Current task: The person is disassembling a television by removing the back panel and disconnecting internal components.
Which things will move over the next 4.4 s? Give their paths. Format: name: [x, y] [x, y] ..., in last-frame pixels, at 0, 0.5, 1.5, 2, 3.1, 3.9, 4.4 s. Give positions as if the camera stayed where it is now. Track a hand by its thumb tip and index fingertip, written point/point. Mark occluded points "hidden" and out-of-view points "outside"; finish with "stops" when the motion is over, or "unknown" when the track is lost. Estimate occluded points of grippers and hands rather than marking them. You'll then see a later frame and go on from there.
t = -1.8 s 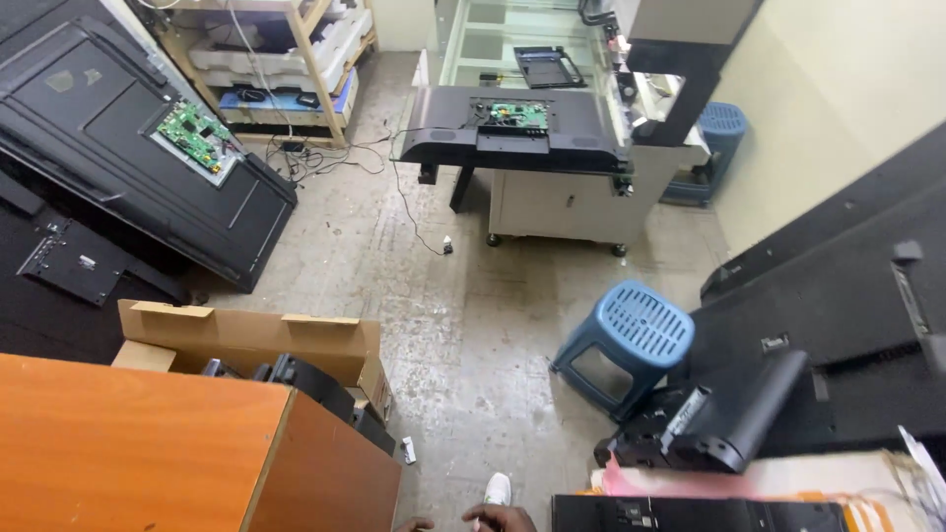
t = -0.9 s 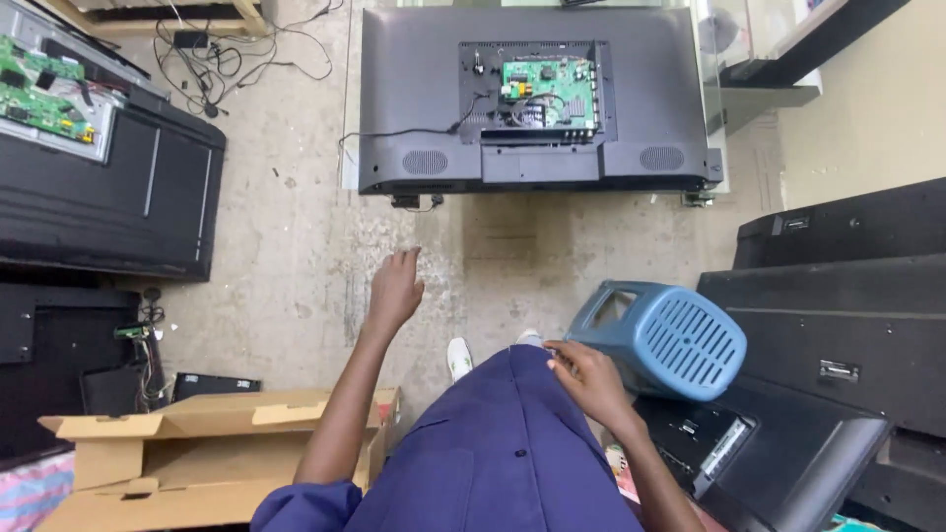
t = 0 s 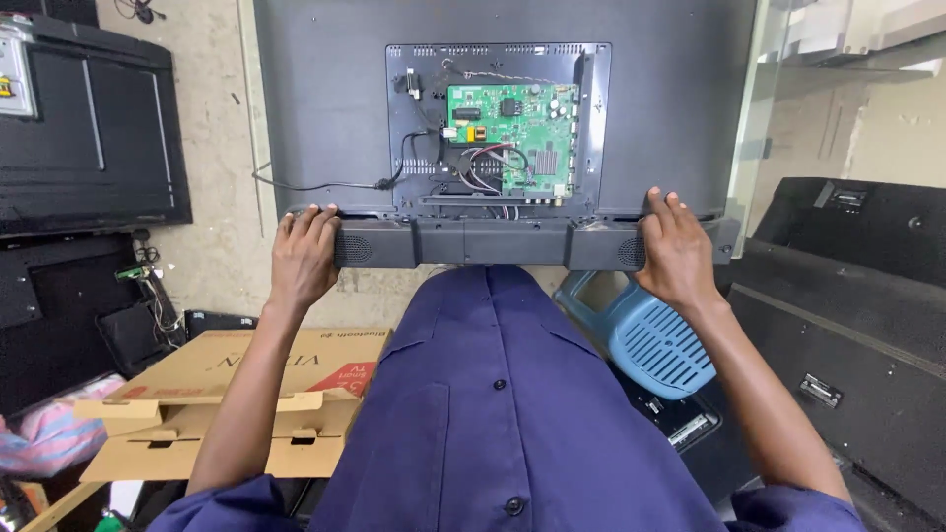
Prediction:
long dark grey TV speaker cover: [495, 242] [495, 244] [502, 253] [500, 268] [496, 243] [537, 223] [523, 232]
left hand: [328, 255]/[338, 221] [328, 249]/[339, 220] [329, 245]/[342, 221] [336, 242]/[343, 226] [348, 226]/[346, 206] [378, 266]/[369, 217] [374, 273]/[364, 229]
right hand: [638, 245]/[647, 225] [633, 252]/[645, 225] [635, 255]/[640, 218] [633, 263]/[646, 225] [632, 248]/[636, 204] [677, 283]/[750, 270] [513, 434]/[516, 433]

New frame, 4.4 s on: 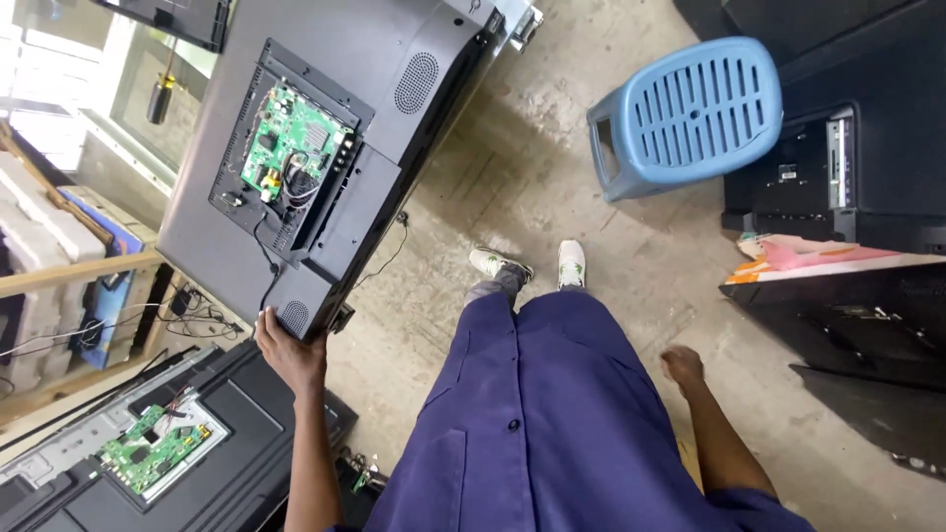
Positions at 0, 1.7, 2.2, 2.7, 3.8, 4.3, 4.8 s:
long dark grey TV speaker cover: [365, 199] [302, 316] stops
long screwdriver with black and yellow handle: [168, 71] [168, 71] [185, 102] [145, 261] [395, 447] [393, 440] [392, 439]
left hand: [325, 329]/[268, 308] [175, 170]/[151, 152] [173, 147]/[167, 146] [182, 331]/[204, 318] [336, 390]/[348, 385] [329, 382]/[340, 377] [327, 382]/[338, 378]
right hand: [655, 346]/[662, 344] [533, 276]/[541, 276] [517, 323]/[523, 323] [486, 336]/[492, 326] [431, 484]/[432, 459] [443, 473]/[445, 465] [446, 469]/[443, 462]

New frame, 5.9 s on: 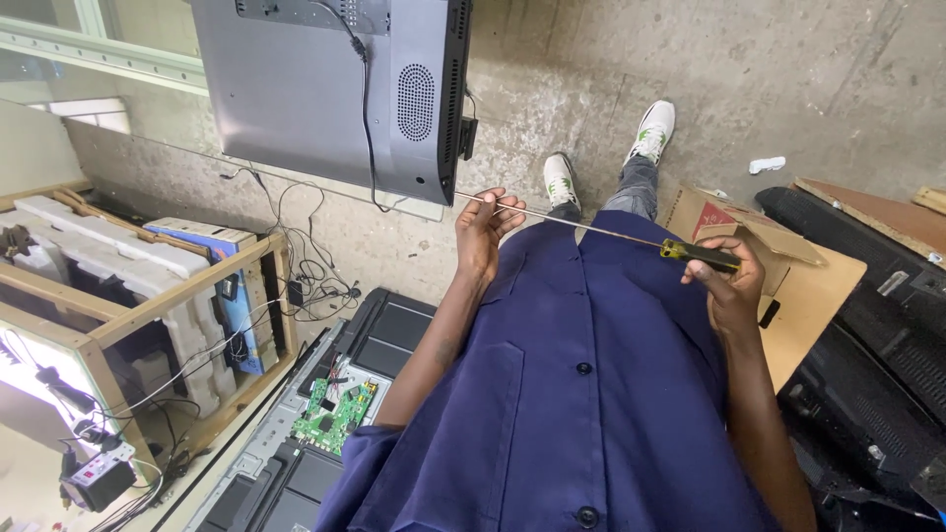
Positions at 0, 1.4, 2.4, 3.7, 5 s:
long screwdriver with black and yellow handle: [612, 233] [615, 232] [612, 229] [630, 224] hidden
left hand: [490, 198]/[502, 191] [493, 195]/[501, 194] [489, 204]/[494, 178] [459, 199]/[463, 189] [556, 161]/[558, 152]
right hand: [690, 262]/[706, 249] [696, 263]/[726, 229] [575, 226]/[568, 214] [580, 223]/[578, 212] outside

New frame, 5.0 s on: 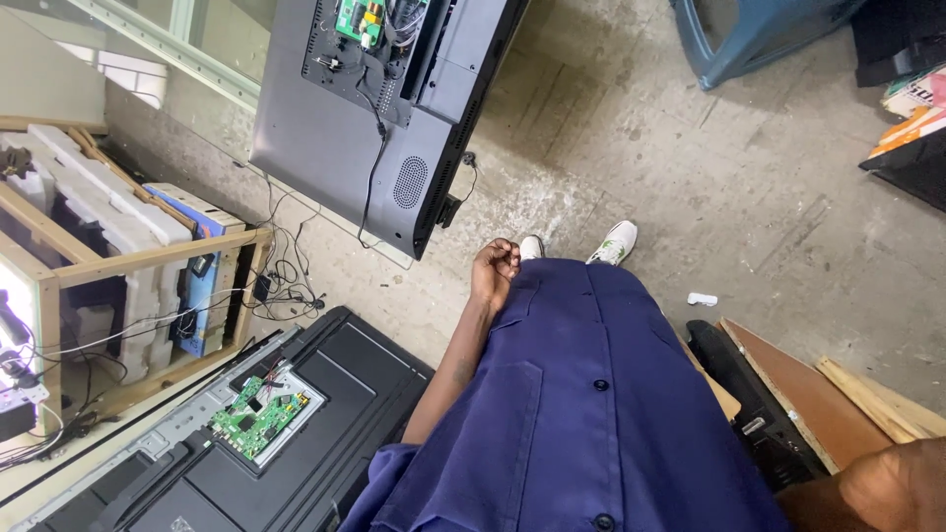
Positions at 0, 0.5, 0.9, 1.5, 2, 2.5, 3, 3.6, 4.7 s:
long screwdriver with black and yellow handle: hidden hidden [774, 264] [613, 194] stops
left hand: [505, 252]/[508, 246] [518, 247]/[521, 239] [514, 203]/[525, 195] [486, 137]/[501, 131] [484, 134]/[499, 134] [483, 131]/[497, 135] [493, 128]/[514, 142] [493, 130]/[515, 145] [493, 137]/[509, 140]
right hand: outside/[942, 439] outside [723, 243]/[702, 238] [581, 173]/[566, 168] [576, 169]/[558, 166] [574, 167]/[553, 176] [567, 171]/[553, 173] [734, 217]/[696, 214] [674, 234]/[687, 216]

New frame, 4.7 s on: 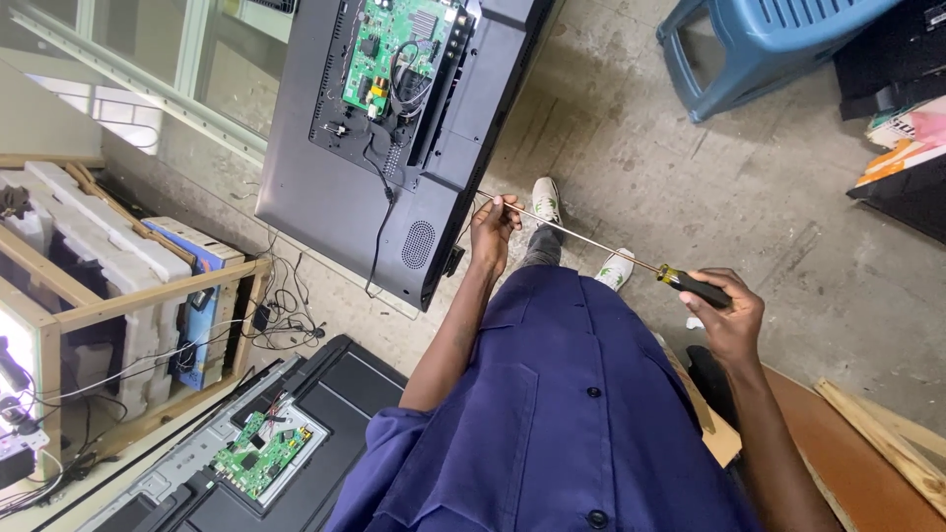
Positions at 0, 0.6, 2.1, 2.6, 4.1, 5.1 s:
long screwdriver with black and yellow handle: [618, 253] [617, 256] [615, 243] [622, 242] [675, 151] [691, 105]
left hand: [500, 196]/[515, 197] [499, 198]/[515, 197] [501, 200]/[508, 188] [481, 194]/[489, 184] [556, 83]/[579, 100] [573, 35]/[594, 53]
right hand: [680, 294]/[691, 276] [680, 297]/[691, 283] [628, 235]/[606, 232] [611, 235]/[598, 236] [726, 182]/[737, 159] [790, 139]/[784, 143]

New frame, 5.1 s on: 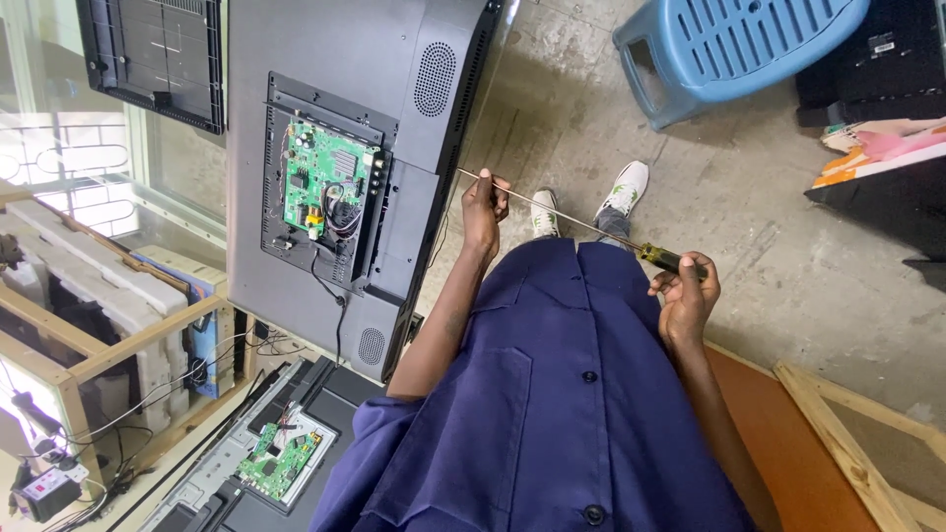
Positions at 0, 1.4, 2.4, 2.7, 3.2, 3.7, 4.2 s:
long screwdriver with black and yellow handle: [597, 231] [604, 230] [610, 226] [611, 224] [612, 228] [621, 224] [663, 217]
left hand: [485, 169]/[507, 183] [487, 175]/[512, 184] [500, 171]/[511, 184] [497, 177]/[512, 181] [470, 177]/[480, 167] [466, 175]/[473, 156] [483, 164]/[489, 156]
right hand: [686, 259]/[684, 259] [689, 265]/[683, 261] [684, 276]/[697, 233] [619, 221]/[602, 213] [585, 224]/[586, 212] [593, 219]/[589, 220] [641, 208]/[634, 216]

